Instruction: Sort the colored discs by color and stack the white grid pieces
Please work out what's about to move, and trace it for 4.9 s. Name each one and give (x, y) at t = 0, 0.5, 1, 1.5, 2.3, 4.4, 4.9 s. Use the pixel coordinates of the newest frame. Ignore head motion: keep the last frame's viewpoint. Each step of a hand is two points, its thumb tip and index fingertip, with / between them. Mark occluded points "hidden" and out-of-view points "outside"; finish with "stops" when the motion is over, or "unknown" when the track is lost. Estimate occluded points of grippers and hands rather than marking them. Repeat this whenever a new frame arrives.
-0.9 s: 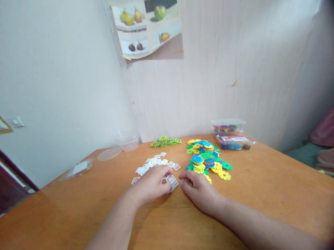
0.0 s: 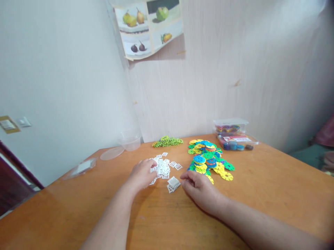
white grid piece: hidden hidden hidden hidden (182, 171) (174, 181) (175, 181)
left hand: (154, 173)/(156, 168) (151, 176)/(151, 171) (149, 175)/(150, 169) (147, 167)/(148, 166) (178, 172)/(179, 173) (176, 189)/(175, 183) (173, 186)/(178, 178)
right hand: (185, 183)/(181, 183) (185, 184)/(181, 184) (185, 184)/(181, 184) (185, 183)/(182, 184) (185, 173)/(188, 179) (186, 170)/(184, 181) (185, 172)/(186, 183)

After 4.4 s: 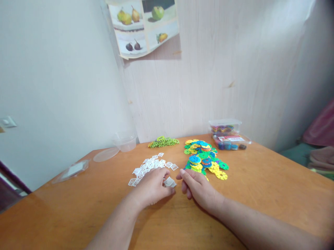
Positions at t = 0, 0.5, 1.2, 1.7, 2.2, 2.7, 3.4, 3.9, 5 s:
left hand: (172, 190)/(171, 183) (169, 187)/(174, 179) (167, 185)/(168, 176) (166, 189)/(169, 181) (165, 189)/(168, 180) (167, 190)/(170, 180) (166, 192)/(168, 183) (167, 191)/(169, 184) (165, 176)/(162, 172)
right hand: (181, 170)/(180, 182) (180, 172)/(182, 184) (179, 173)/(178, 182) (179, 175)/(180, 185) (178, 176)/(182, 186) (178, 177)/(180, 186) (178, 177)/(179, 185) (180, 174)/(182, 183) (180, 176)/(184, 185)

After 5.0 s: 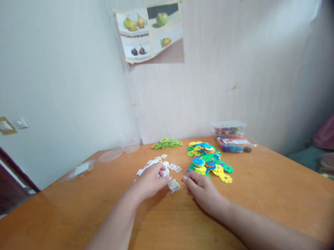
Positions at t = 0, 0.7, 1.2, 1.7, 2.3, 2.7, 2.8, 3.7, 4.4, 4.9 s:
white grid piece: hidden hidden hidden hidden hidden hidden hidden hidden (147, 181) (153, 193)
left hand: (169, 178)/(165, 174) (139, 177)/(141, 175) (142, 182)/(146, 176) (137, 182)/(143, 180) (139, 178)/(142, 180) (140, 181)/(140, 184) (142, 184)/(142, 187) (147, 189)/(150, 188) (147, 186)/(150, 181) (150, 198)/(152, 196)
right hand: (184, 178)/(187, 188) (182, 184)/(189, 194) (182, 186)/(189, 197) (182, 188)/(189, 199) stops

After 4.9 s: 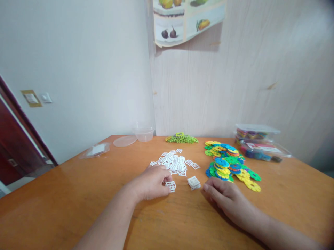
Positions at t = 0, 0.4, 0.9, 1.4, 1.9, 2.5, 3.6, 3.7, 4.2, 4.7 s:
white grid piece: hidden hidden (158, 174) (161, 175) (170, 181) (174, 190) (169, 186) stops
left hand: (169, 189)/(170, 188) (166, 187)/(168, 185) (160, 182)/(164, 177) (160, 176)/(160, 174) (172, 177)/(174, 172) (179, 183)/(178, 164) (147, 152)/(147, 154) stops
right hand: (205, 186)/(209, 198) (205, 186)/(210, 199) (205, 187)/(210, 199) (204, 186)/(209, 199) (205, 190)/(206, 197) (181, 195)/(172, 177) (173, 191)/(170, 183) (173, 192)/(170, 183) (169, 189)/(172, 185) (153, 176)/(159, 175)

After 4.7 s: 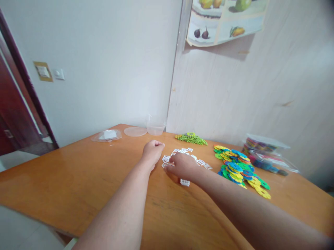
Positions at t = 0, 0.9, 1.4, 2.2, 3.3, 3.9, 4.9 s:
white grid piece: (165, 165) (172, 156) (178, 154) (185, 178) stops
left hand: (164, 145)/(163, 147) (173, 156)/(172, 151) (178, 157)/(176, 150) (176, 152)/(174, 153) (173, 153)/(172, 154) (173, 153)/(173, 154) (168, 168)/(167, 167)
right hand: (168, 168)/(173, 168) (172, 160)/(174, 154) (178, 160)/(183, 161) (189, 184)/(184, 178) (183, 172)/(184, 168) (186, 171)/(186, 168) (174, 170)/(174, 168)

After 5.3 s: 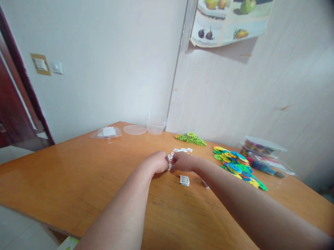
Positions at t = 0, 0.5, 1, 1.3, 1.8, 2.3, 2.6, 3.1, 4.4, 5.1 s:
white grid piece: (170, 166) (173, 160) (179, 164) (184, 174) (184, 178) (185, 178) (185, 178) (185, 178) (185, 178) hidden
white grid piece: hidden hidden hidden hidden hidden hidden hidden (188, 160) (184, 167) (185, 178)
left hand: (166, 171)/(168, 168) (170, 165)/(171, 162) (178, 162)/(177, 157) (179, 161)/(178, 156) (177, 162)/(177, 158) (176, 160)/(176, 157) (177, 159)/(175, 158) (175, 159)/(175, 158) (182, 151)/(177, 154) (179, 151)/(175, 154)
right hand: (173, 173)/(173, 169) (175, 166)/(175, 162) (184, 167)/(177, 162) (187, 178)/(186, 172) (186, 184)/(184, 175) (192, 167)/(190, 165) (196, 163)/(195, 160) (188, 165)/(191, 161) (188, 171)/(187, 166) (197, 165)/(195, 163)

